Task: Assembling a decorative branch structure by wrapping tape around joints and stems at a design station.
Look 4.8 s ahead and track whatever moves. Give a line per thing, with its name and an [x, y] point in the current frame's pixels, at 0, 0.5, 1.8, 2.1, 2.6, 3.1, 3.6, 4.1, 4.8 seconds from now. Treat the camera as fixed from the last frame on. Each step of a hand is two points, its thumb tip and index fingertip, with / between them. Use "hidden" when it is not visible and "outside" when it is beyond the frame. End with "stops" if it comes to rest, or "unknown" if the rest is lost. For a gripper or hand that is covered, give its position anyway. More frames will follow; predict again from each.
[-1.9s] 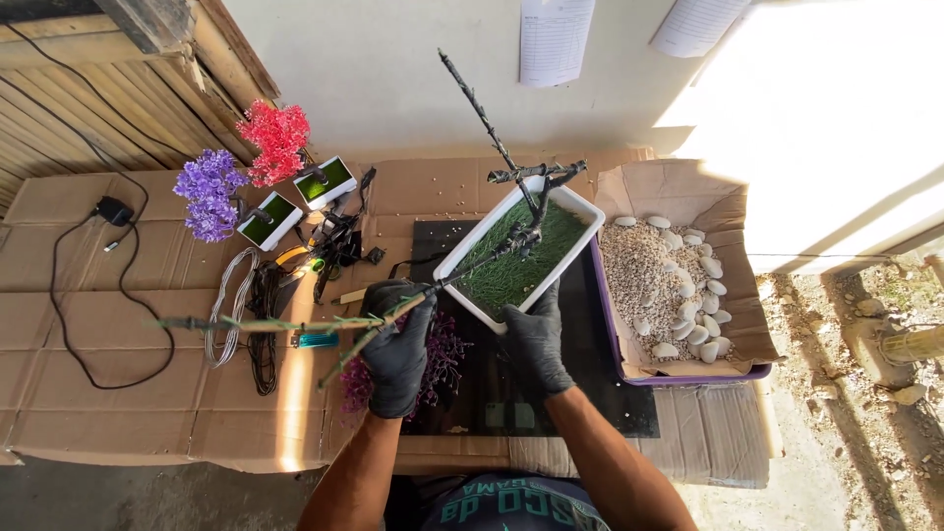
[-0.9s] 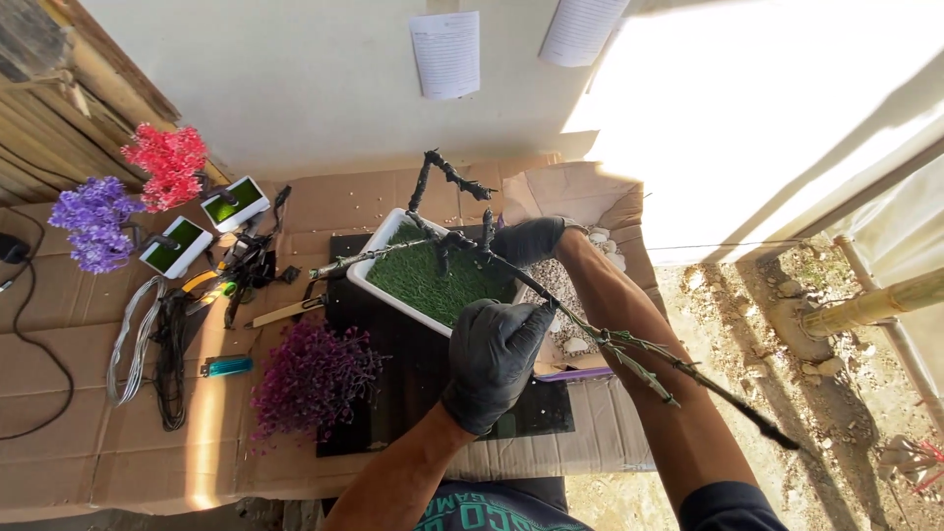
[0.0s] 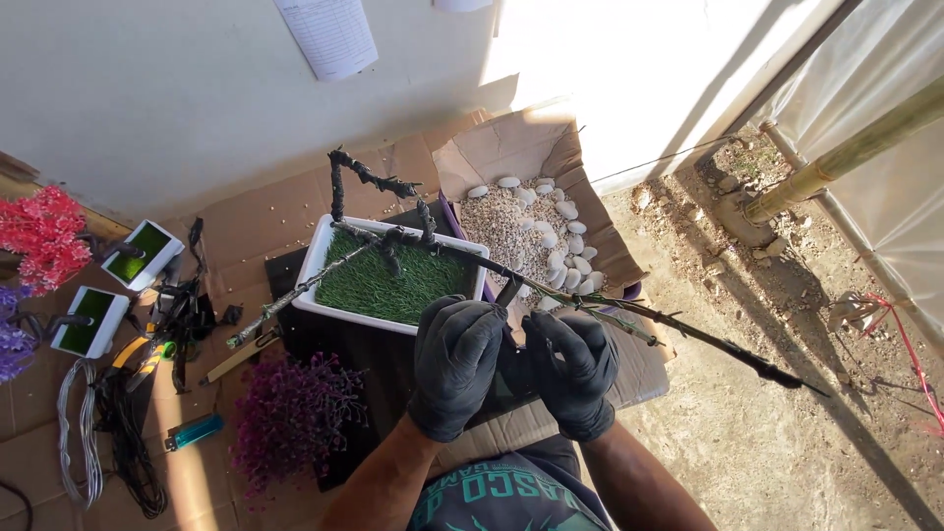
white planter with tape-wrapped branch tree: [395, 265] [385, 278] [366, 279] [373, 278] [377, 281] [384, 276] [389, 273] stops
short black tape strip: [507, 295] [500, 333] [483, 339] [498, 329] [526, 240] [520, 235] [522, 259] [519, 287] [512, 320]
left hand: [497, 322]/[507, 311] [492, 312]/[498, 298] [514, 269]/[519, 269] [510, 258]/[514, 261] [526, 247]/[524, 247] [532, 254]/[532, 249] [507, 254]/[520, 237] [523, 288]/[528, 265] [519, 280]/[524, 275]
right hand: [528, 324]/[538, 316] [516, 324]/[512, 307] [501, 334]/[499, 325] [516, 327]/[508, 317] [577, 228]/[578, 206] [514, 261]/[511, 217] [518, 235]/[522, 225] [528, 259]/[530, 255] [522, 302]/[513, 296]

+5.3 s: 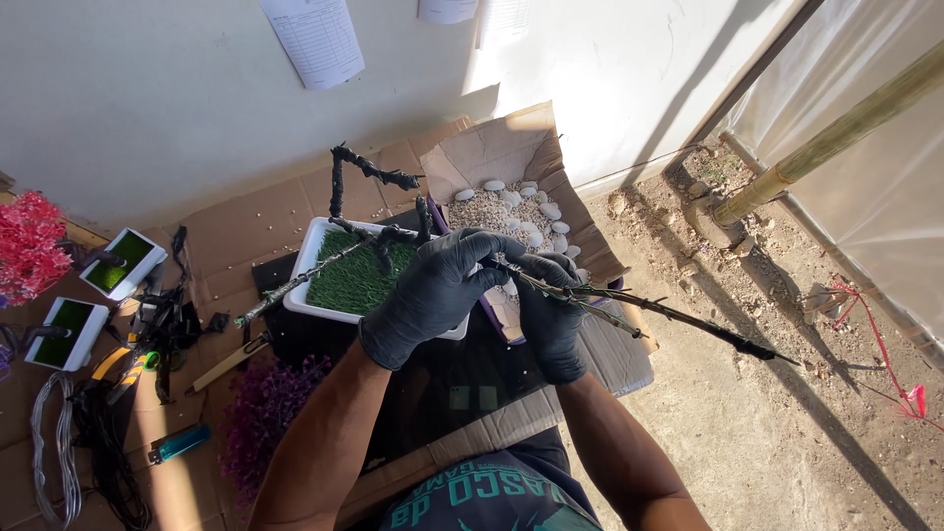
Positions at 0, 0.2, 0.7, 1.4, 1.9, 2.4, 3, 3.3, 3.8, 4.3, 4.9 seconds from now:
short black tape strip: [509, 274] [524, 256] [519, 272] [506, 292] [500, 302] [521, 255] [522, 247] [520, 251] [534, 265] [519, 264] [508, 263]
left hand: [513, 271]/[524, 252] [512, 269]/[520, 240] [512, 266]/[518, 254] [514, 277]/[515, 271] [517, 284]/[514, 272] [520, 254]/[517, 252] [516, 254]/[518, 251] [515, 257]/[518, 253] [513, 259]/[516, 262] [512, 254]/[516, 257] [500, 252]/[514, 249]
right hand: [511, 263]/[518, 255] [537, 235]/[537, 231] [505, 266]/[517, 265] [514, 292]/[503, 300] [518, 293]/[505, 328] [516, 315]/[505, 317] [538, 224]/[550, 206] [525, 246]/[529, 240] [545, 239]/[544, 237] [517, 267]/[541, 246] [515, 263]/[522, 264]

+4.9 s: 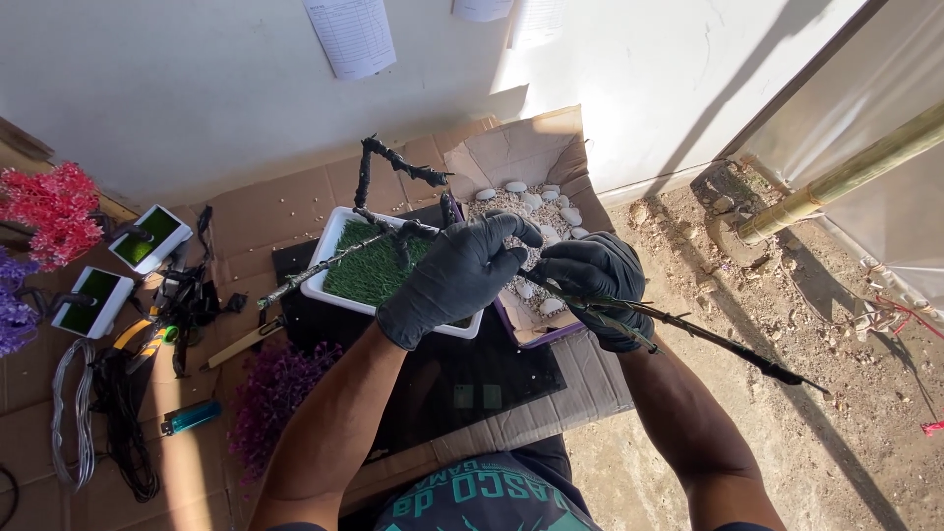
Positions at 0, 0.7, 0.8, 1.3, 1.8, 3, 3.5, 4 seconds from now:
left hand: [519, 256]/[533, 254] [536, 278]/[535, 269] [536, 276]/[536, 270] [534, 275]/[541, 272] [535, 278]/[535, 280] [534, 281]/[537, 277] [536, 270]/[532, 275] [542, 266]/[542, 268]
right hand: [533, 269]/[540, 270] [552, 270]/[565, 244] [542, 275]/[580, 252] [532, 275]/[582, 260] [523, 269]/[544, 260] [530, 286]/[538, 278] [530, 290]/[567, 267] [524, 272]/[556, 264]

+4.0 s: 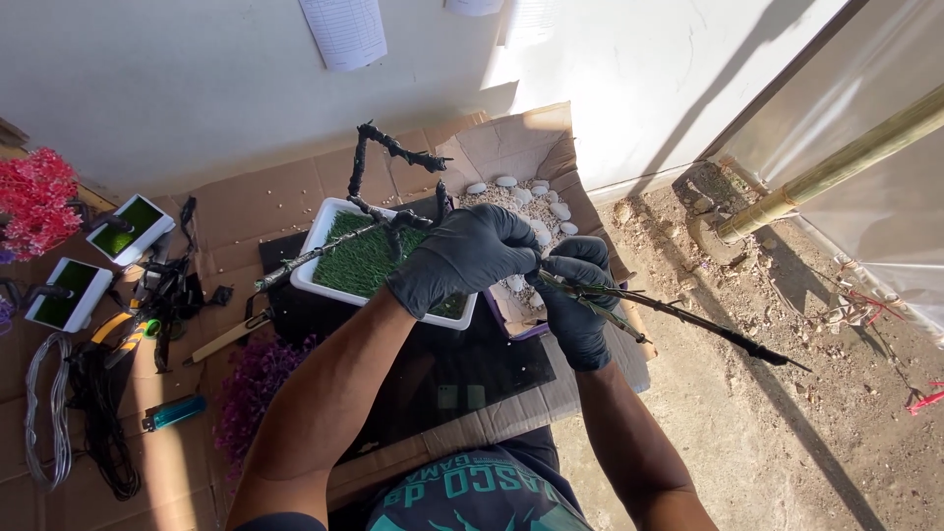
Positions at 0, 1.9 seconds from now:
white planter with tape-wrapped branch tree: [394, 251] [413, 256]
right hand: [518, 263]/[549, 254] [573, 250]/[585, 269]

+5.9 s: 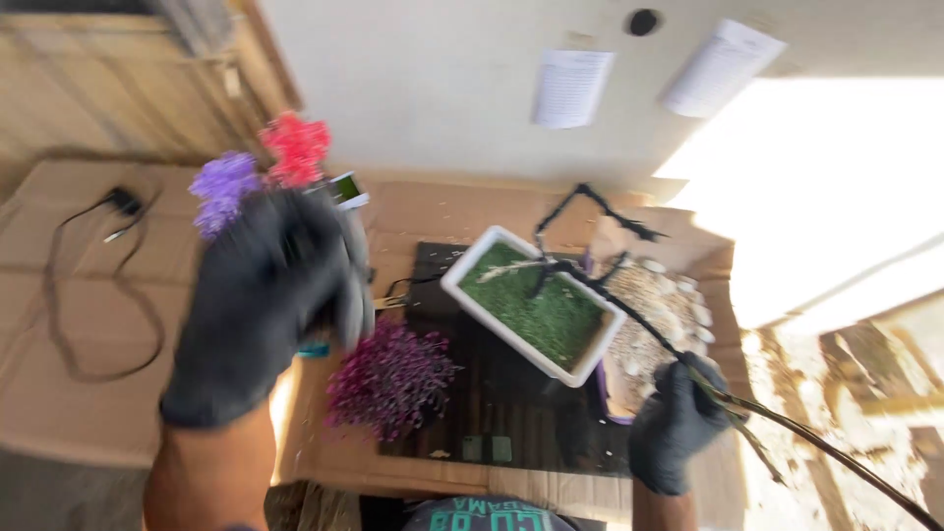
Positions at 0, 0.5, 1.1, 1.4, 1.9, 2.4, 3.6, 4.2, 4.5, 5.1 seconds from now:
white planter with tape-wrapped branch tree: [538, 298] [531, 286] [535, 283] [537, 281] [543, 283] [546, 282] [542, 282] [549, 278] [551, 278] [558, 280]
long black tape strip: [354, 280] [607, 374] [631, 365] [617, 371] [627, 383] hidden [630, 382] [645, 355] [645, 355] [677, 347]
left hand: [350, 249]/[346, 253] [630, 378]/[625, 359] [640, 350]/[638, 344] [646, 340]/[649, 337] [659, 345]/[656, 340] [655, 331]/[667, 315] [658, 328]/[666, 331] [657, 329]/[661, 327] [664, 327]/[667, 326] [671, 340]/[669, 334]
right hand: [675, 365]/[681, 362] [652, 345]/[669, 345] [651, 338]/[667, 334] [652, 337]/[671, 331] [662, 330]/[663, 337] [656, 332]/[662, 335] [656, 343]/[680, 336] [673, 326]/[677, 313] [666, 336]/[670, 310] [668, 329]/[664, 311]

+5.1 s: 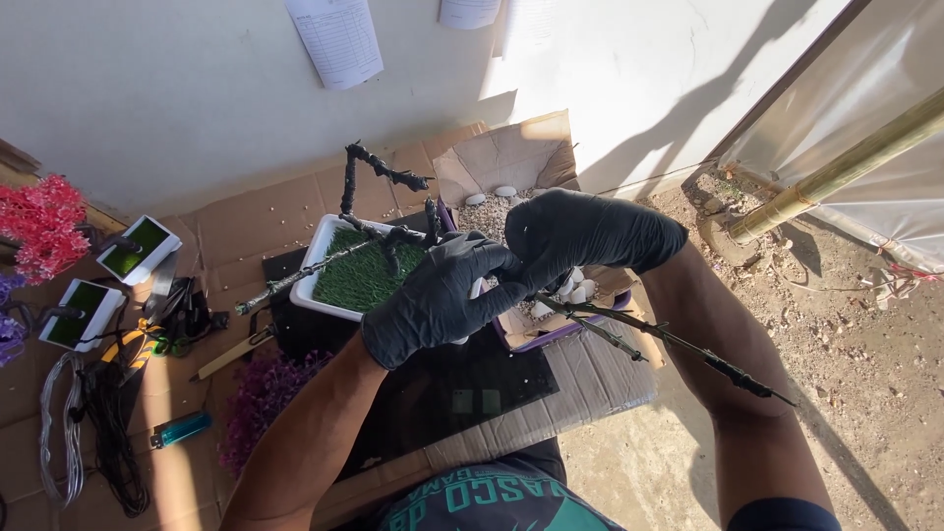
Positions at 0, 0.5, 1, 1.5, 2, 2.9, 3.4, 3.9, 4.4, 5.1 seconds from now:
long black tape strip: [528, 289] [529, 287] [523, 279] [523, 304] [510, 311] [492, 362] [570, 166] [564, 211] [523, 209] [503, 207]
right hand: [513, 275]/[511, 255] [529, 289]/[500, 244] [518, 261]/[509, 232] [516, 285]/[510, 259] [502, 336]/[502, 334] [570, 401]/[552, 387] [618, 115]/[622, 53] [585, 168]/[588, 167] [656, 212]/[651, 184] [508, 271]/[522, 268]

